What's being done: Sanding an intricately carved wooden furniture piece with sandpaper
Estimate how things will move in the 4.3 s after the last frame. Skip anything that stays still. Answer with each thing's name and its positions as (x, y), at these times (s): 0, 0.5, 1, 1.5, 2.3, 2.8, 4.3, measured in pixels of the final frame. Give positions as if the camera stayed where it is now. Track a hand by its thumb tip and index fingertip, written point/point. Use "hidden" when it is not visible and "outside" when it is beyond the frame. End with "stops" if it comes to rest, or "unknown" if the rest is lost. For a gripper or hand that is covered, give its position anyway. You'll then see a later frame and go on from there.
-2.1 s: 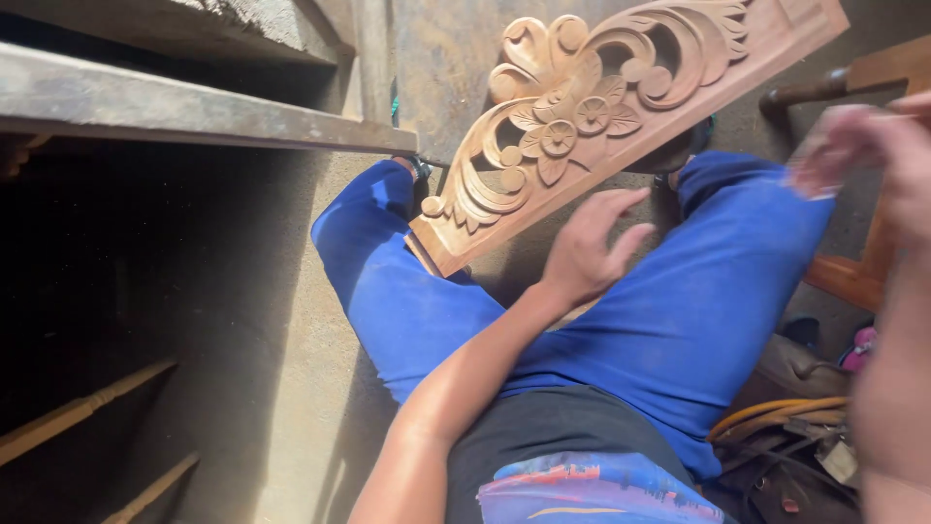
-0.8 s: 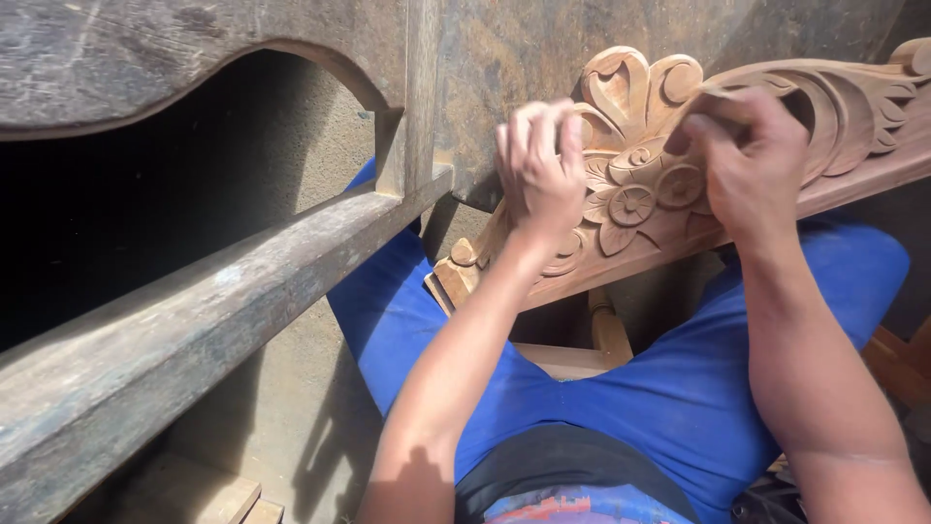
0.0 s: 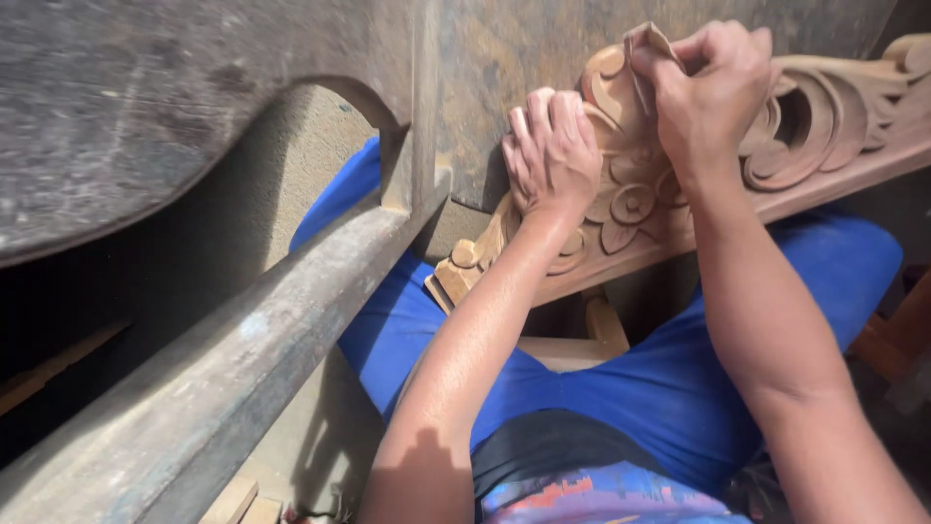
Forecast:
carved wooden panel: (644, 186) (645, 189) (643, 191) (651, 178) (653, 176) (651, 184) (687, 185)
folded piece of sandpaper: (647, 55) (650, 52) (647, 75) (703, 143) (610, 63) hidden (585, 122)
left hand: (579, 115)/(570, 112) (579, 125)/(560, 105) (581, 124)/(568, 108) (579, 123)/(560, 100) (579, 121)/(569, 116) (550, 122)/(563, 114) (537, 152)/(542, 129)
right hand: (636, 52)/(680, 89) (640, 41)/(674, 67) (643, 67)/(682, 88) (687, 134)/(699, 148) (600, 66)/(626, 55) unknown

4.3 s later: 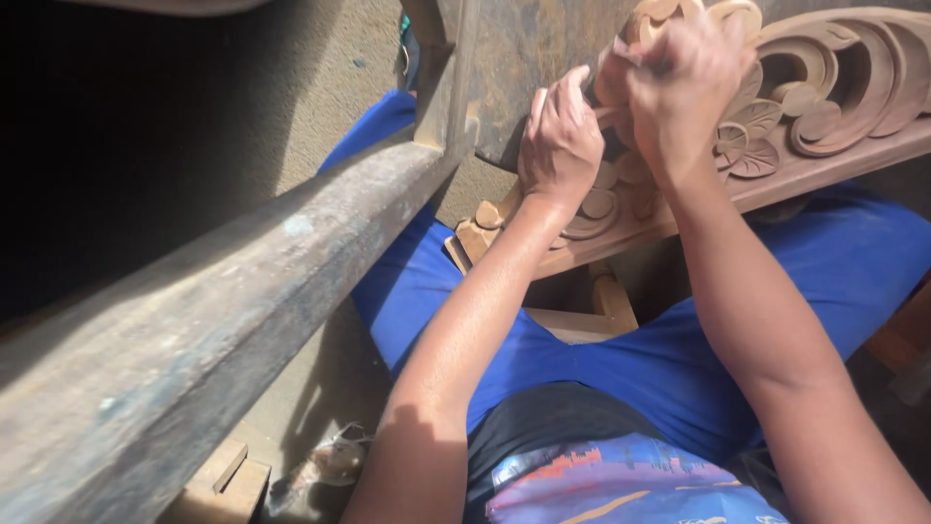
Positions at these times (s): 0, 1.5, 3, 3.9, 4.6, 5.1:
carved wooden panel: (723, 143) (682, 297) (589, 431) (585, 461) (580, 473) (633, 404)
folded piece of sandpaper: (628, 61) (745, 295) (473, 452) (504, 433) (668, 339) (650, 382)
left hand: (573, 93)/(581, 67) (545, 366)/(495, 324) (414, 454)/(490, 405) (407, 486)/(494, 424) (437, 519)/(503, 442) (533, 491)/(499, 449)
right hand: (605, 54)/(642, 66) (762, 273)/(754, 282) (482, 445)/(490, 443) (491, 429)/(515, 442) (642, 321)/(664, 353) (622, 378)/(640, 370)

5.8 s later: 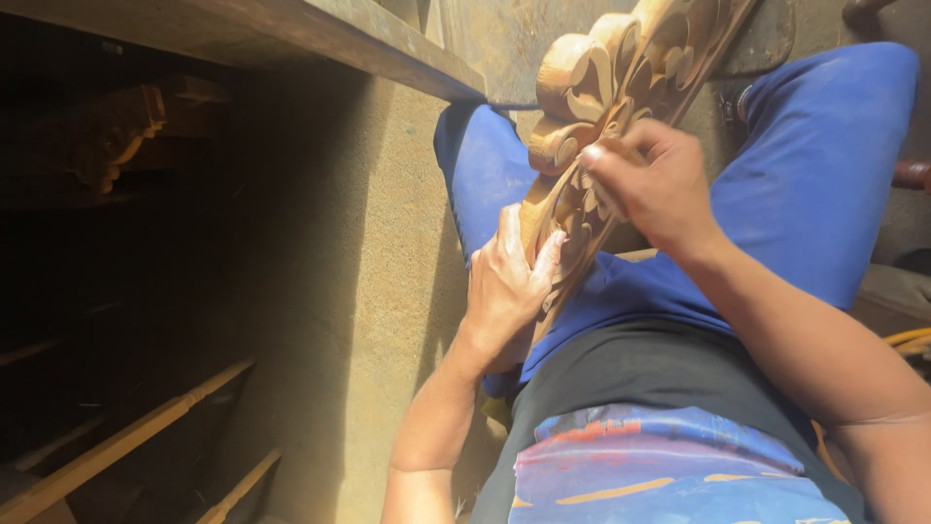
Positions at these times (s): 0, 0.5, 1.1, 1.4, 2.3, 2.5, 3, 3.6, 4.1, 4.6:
carved wooden panel: (618, 119) (598, 121) (590, 113) (573, 112) (585, 143) (565, 157) (621, 62) outside outside outside
folded piece of sandpaper: (612, 163) (627, 148) (551, 150) (558, 139) (627, 161) (660, 144) outside outside outside outside
left hand: (557, 235)/(528, 213) (562, 241)/(535, 215) (554, 238)/(525, 211) (547, 240)/(519, 212) (543, 235)/(509, 207) (513, 237)/(489, 199) (535, 46)/(489, 57) outside outside unknown
right hand: (589, 153)/(615, 165) (590, 148)/(616, 148) (537, 155)/(575, 165) (538, 139)/(579, 151) (606, 156)/(635, 154) (638, 127)/(662, 133) outside outside outside outside

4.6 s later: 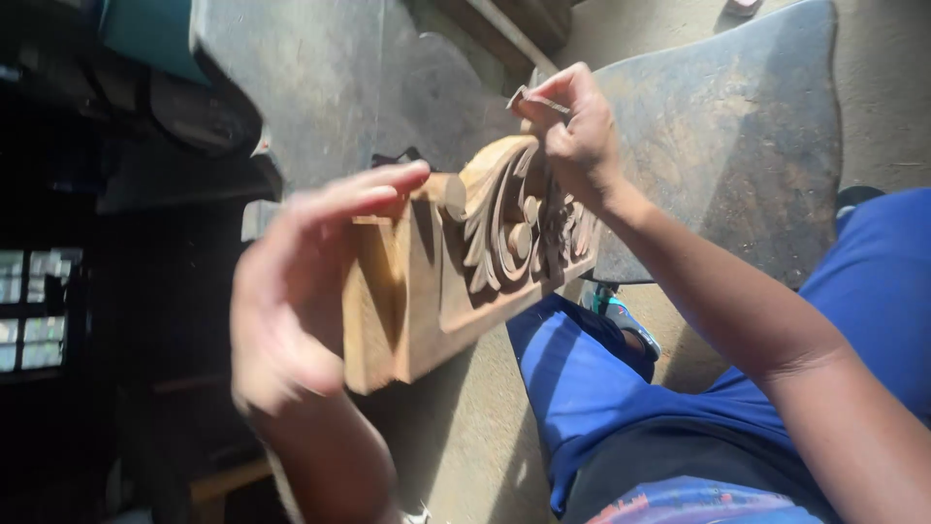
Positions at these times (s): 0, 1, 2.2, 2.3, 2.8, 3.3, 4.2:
carved wooden panel: (531, 233) (439, 201) (411, 172) (405, 173) (407, 185) (412, 198) (409, 204)
folded piece of sandpaper: (535, 103) (517, 171) (470, 125) (497, 162) (518, 116) (484, 134) (495, 167)
left hand: (320, 334)/(393, 202) (250, 299)/(306, 318) (241, 234)/(293, 286) (237, 239)/(291, 283) (248, 258)/(292, 309) (243, 270)/(298, 318) (283, 289)/(299, 333)
right hand: (522, 99)/(535, 99) (503, 169)/(520, 166) (462, 139)/(488, 142) (478, 163)/(503, 163) (498, 117)/(523, 124) (471, 137)/(503, 155) (478, 151)/(509, 170)

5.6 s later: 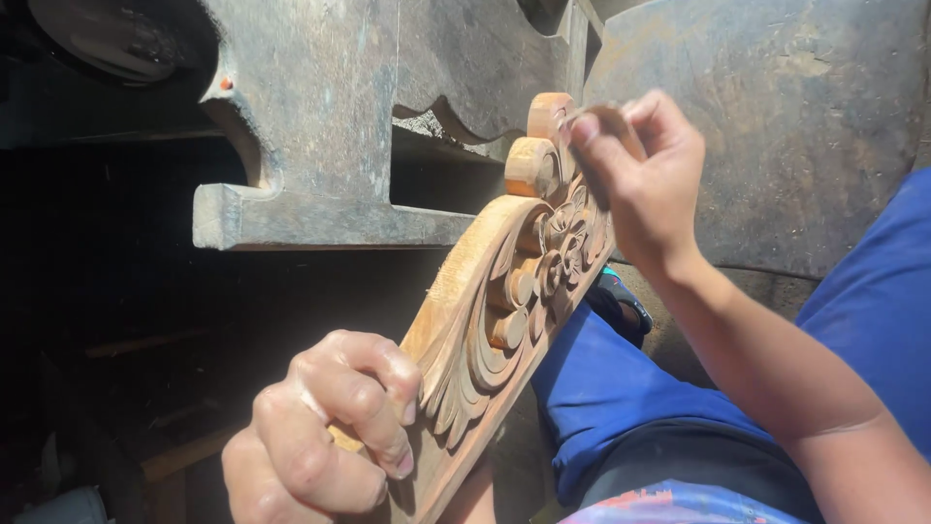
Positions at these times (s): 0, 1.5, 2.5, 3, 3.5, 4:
carved wooden panel: (550, 255) (518, 269) (518, 311) (526, 332) (550, 323) (505, 335)
folded piece of sandpaper: (604, 134) (519, 165) (540, 161) (551, 201) (540, 149) (529, 179)
left hand: (325, 478)/(324, 515) (229, 501)/(314, 487) outside outside outside outside
right hand: (571, 128)/(606, 148) (507, 165)/(538, 164) (518, 154)/(558, 178) (523, 181)/(567, 209) (526, 152)/(560, 177) (514, 170)/(539, 189)

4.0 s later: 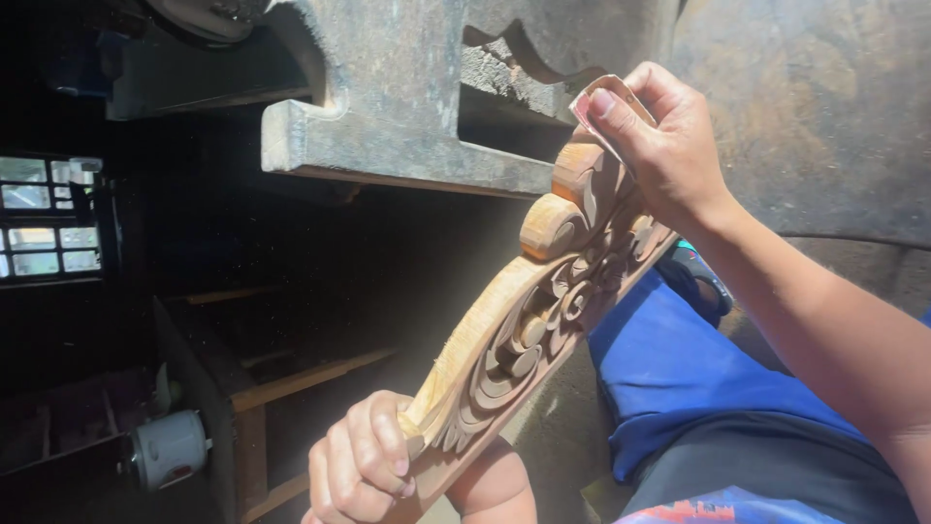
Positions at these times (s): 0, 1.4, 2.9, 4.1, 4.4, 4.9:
carved wooden panel: (575, 277) (742, 207) outside (899, 81) (898, 92) (900, 100)
folded piece of sandpaper: (611, 109) hidden outside (856, 174) (839, 204) (862, 239)
left hand: (309, 514)/(377, 515) (729, 299)/(716, 285) (817, 118)/(849, 147) (806, 94)/(832, 124) (801, 98)/(828, 127) (792, 100)/(817, 130)
right hand: (594, 98)/(621, 122) outside outside (849, 169)/(885, 196) (844, 176)/(871, 202) (860, 223)/(893, 239)

